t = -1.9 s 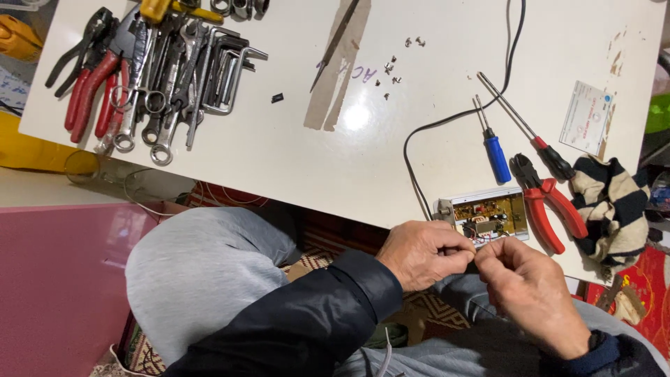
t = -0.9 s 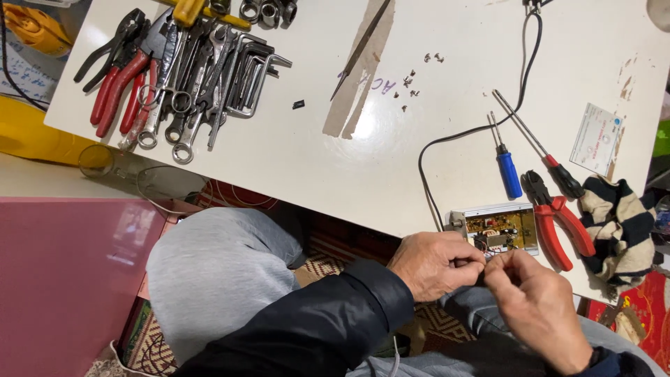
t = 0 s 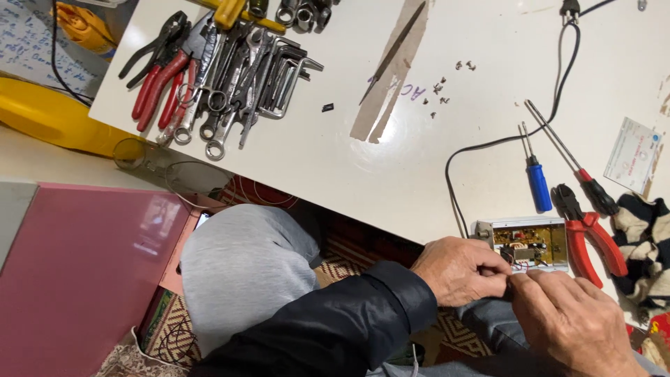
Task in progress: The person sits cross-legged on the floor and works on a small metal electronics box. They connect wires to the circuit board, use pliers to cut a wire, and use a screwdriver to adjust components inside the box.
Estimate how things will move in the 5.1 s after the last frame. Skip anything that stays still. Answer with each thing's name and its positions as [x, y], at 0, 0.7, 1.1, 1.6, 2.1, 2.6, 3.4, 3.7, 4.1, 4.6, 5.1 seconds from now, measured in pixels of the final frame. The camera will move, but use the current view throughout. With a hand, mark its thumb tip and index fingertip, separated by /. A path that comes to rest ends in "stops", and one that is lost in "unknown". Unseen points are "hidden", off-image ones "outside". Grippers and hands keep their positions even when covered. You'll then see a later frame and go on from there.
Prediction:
thin red wires with cream sleeve: [512, 272] [515, 275] [517, 274] [518, 276] [516, 277] [520, 278] [523, 282] [524, 271] [526, 282] [517, 276] [518, 282]
left hand: [504, 282]/[504, 277] [507, 291]/[504, 281] [504, 282]/[511, 277] [506, 284]/[507, 282] [506, 284]/[504, 281] [509, 286]/[510, 283] [511, 293]/[511, 285] [510, 286]/[514, 280] [505, 292]/[518, 279] [503, 293]/[507, 279] [493, 299]/[506, 266]
right hand: [525, 293]/[519, 273] [523, 284]/[529, 282] [528, 286]/[528, 284] [520, 290]/[519, 302] [523, 297]/[523, 286] [522, 296]/[525, 290] [527, 305]/[526, 284] [528, 286]/[526, 298] [535, 303]/[535, 283] [520, 293]/[521, 276] [520, 307]/[520, 297]

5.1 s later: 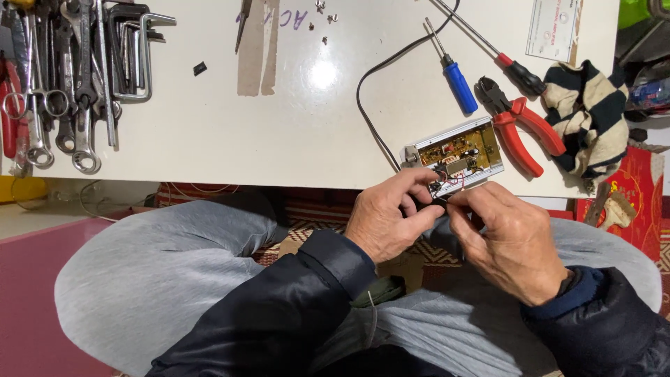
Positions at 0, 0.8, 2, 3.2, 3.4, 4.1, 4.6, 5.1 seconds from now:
left hand: [432, 217]/[436, 180] [427, 205]/[437, 172] [435, 202]/[442, 191] [442, 205]/[446, 194] [440, 203]/[445, 196] [423, 197]/[434, 169] stops
right hand: [457, 216]/[454, 206] [470, 215]/[467, 212] [465, 213]/[463, 206] [452, 214]/[454, 196] [454, 214]/[455, 198] [459, 216]/[463, 207] [454, 210]/[458, 206] [467, 198]/[468, 196]

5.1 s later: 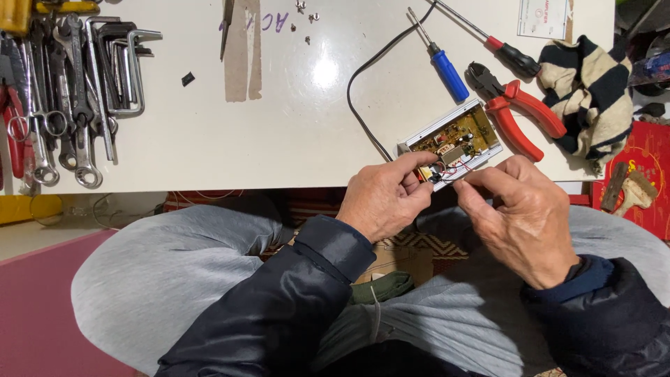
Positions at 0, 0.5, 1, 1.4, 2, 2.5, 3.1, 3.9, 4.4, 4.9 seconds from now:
thin red wires with cream sleeve: [454, 174] [454, 175] [449, 172] [443, 167] stops
left hand: [423, 190]/[431, 161] [423, 174]/[426, 151] [424, 173]/[427, 165] [427, 177]/[427, 161] [425, 177]/[426, 164] [425, 175]/[426, 161] [425, 177]/[427, 161] [423, 178]/[426, 161] [430, 173]/[428, 165] [424, 164]/[425, 164]
right hand: [466, 187]/[468, 184] [463, 191]/[471, 190] [450, 181]/[457, 170] [441, 174]/[449, 171] [448, 175]/[443, 163] [445, 177]/[441, 169] [444, 176]/[442, 168] [447, 178]/[445, 172] [440, 181]/[445, 174] [442, 180]/[443, 173]

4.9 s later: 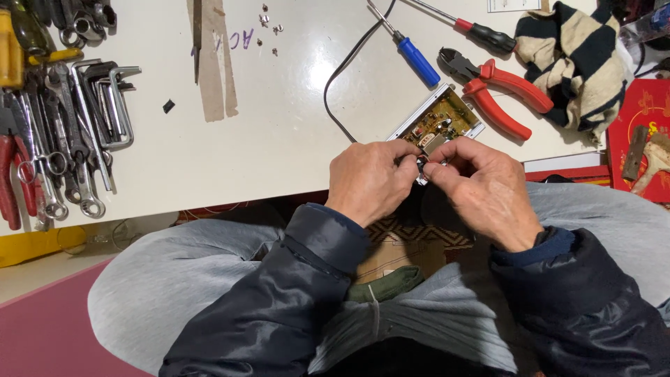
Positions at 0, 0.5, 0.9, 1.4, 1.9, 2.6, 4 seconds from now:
thin red wires with cream sleeve: [426, 161] [428, 159] [425, 160] [421, 158] [425, 159] [432, 162] [457, 162]
right hand: [430, 171]/[431, 163] [432, 167]/[431, 158] [430, 173]/[428, 163] [427, 168]/[424, 163] [434, 169]/[430, 163] [446, 153]/[442, 153] [511, 175]/[516, 184]

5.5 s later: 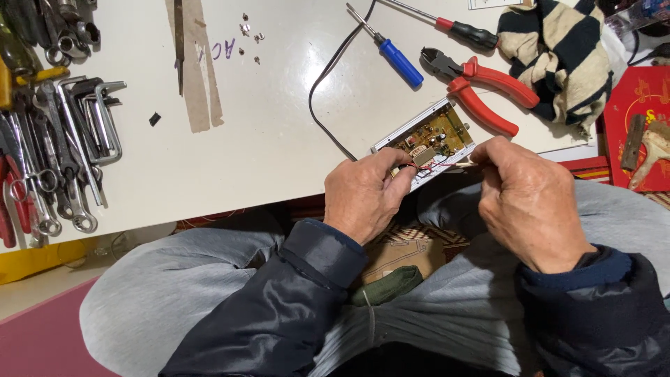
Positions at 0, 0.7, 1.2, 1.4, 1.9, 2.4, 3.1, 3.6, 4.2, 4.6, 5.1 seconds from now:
red-handled diagonal cutting pliers: [466, 81] [466, 81] [466, 81] [466, 81] [466, 81] [466, 81] [466, 81] [462, 85] [478, 82] [474, 180] [447, 220]
thin red wires with cream sleeve: [448, 164] [441, 165] [433, 167] [431, 168] [411, 193] stops
left hand: [407, 170]/[406, 165] [407, 171]/[405, 169] [402, 172]/[401, 169] [402, 172]/[400, 170] [399, 173]/[396, 168] [390, 175]/[397, 165] [408, 174]/[400, 175] [413, 167]/[416, 162] [402, 171]/[401, 167] stops
right hand: [492, 170]/[479, 158] [484, 158]/[479, 144] [492, 140]/[476, 129] [489, 142]/[475, 138] [490, 158]/[481, 133] [423, 176]/[422, 168] [435, 163]/[435, 155] [478, 120]/[479, 73] [484, 108]/[509, 61] [479, 204]/[448, 188] [456, 241]/[434, 241]

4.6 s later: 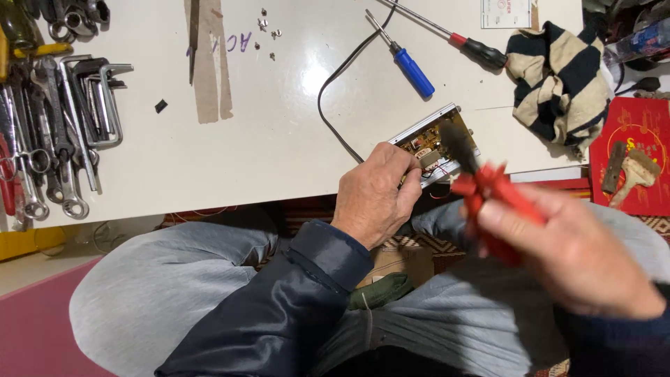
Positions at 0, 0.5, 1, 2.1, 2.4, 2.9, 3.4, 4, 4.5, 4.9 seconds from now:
small open metal electronics box with circuit board: [431, 147] [434, 144] [433, 145] [434, 145] [435, 147] [439, 146] [443, 148] stops
red-handled diagonal cutting pliers: [484, 188] [453, 226] [453, 219] [458, 214] [461, 212] [462, 210] [464, 207] [469, 207] stops
left hand: [413, 174]/[411, 171] [412, 171]/[411, 169] [411, 179]/[414, 172] [417, 169]/[414, 165] [414, 179]/[413, 144] [419, 172]/[424, 146] [424, 154]/[425, 146] [428, 166]/[432, 156] [422, 166]/[427, 145] [426, 169]/[427, 162]
right hand: [487, 212]/[456, 195] [461, 247]/[437, 247] [457, 240]/[438, 243] [454, 243]/[450, 238] [459, 237]/[449, 238] [465, 230]/[448, 228] [463, 234]/[452, 237] [465, 235]/[458, 235] [465, 237]/[473, 219] [471, 233]/[464, 232]

